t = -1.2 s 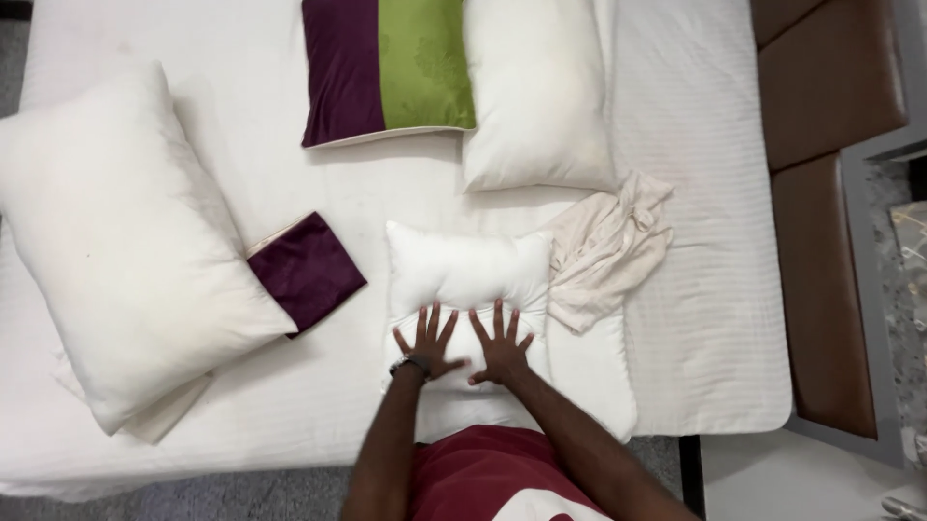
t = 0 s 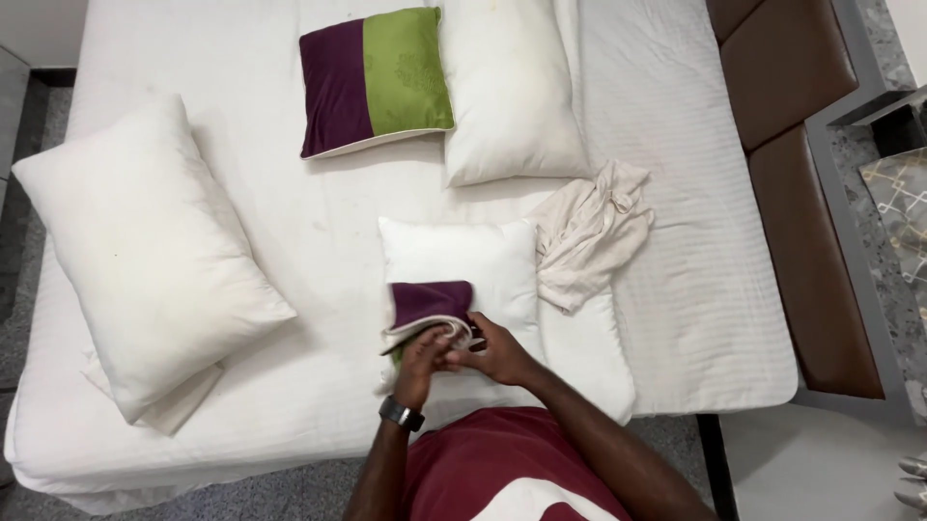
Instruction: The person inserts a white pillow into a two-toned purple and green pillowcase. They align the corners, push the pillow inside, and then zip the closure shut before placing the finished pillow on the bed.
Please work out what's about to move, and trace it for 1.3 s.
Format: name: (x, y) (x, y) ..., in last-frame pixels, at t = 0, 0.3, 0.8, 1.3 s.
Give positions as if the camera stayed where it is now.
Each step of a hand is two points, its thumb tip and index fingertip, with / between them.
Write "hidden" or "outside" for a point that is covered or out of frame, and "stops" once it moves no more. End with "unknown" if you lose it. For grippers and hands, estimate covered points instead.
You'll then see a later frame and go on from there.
purple and green pillowcase with cream back: (430, 316) (463, 343) (479, 285) (463, 287)
left hand: (434, 332)/(444, 328) (435, 352)/(433, 350) (413, 327)/(377, 326) (428, 332)/(381, 330)
right hand: (454, 350)/(459, 321) (501, 345)/(495, 338) (570, 252)/(588, 236) (499, 363)/(512, 328)

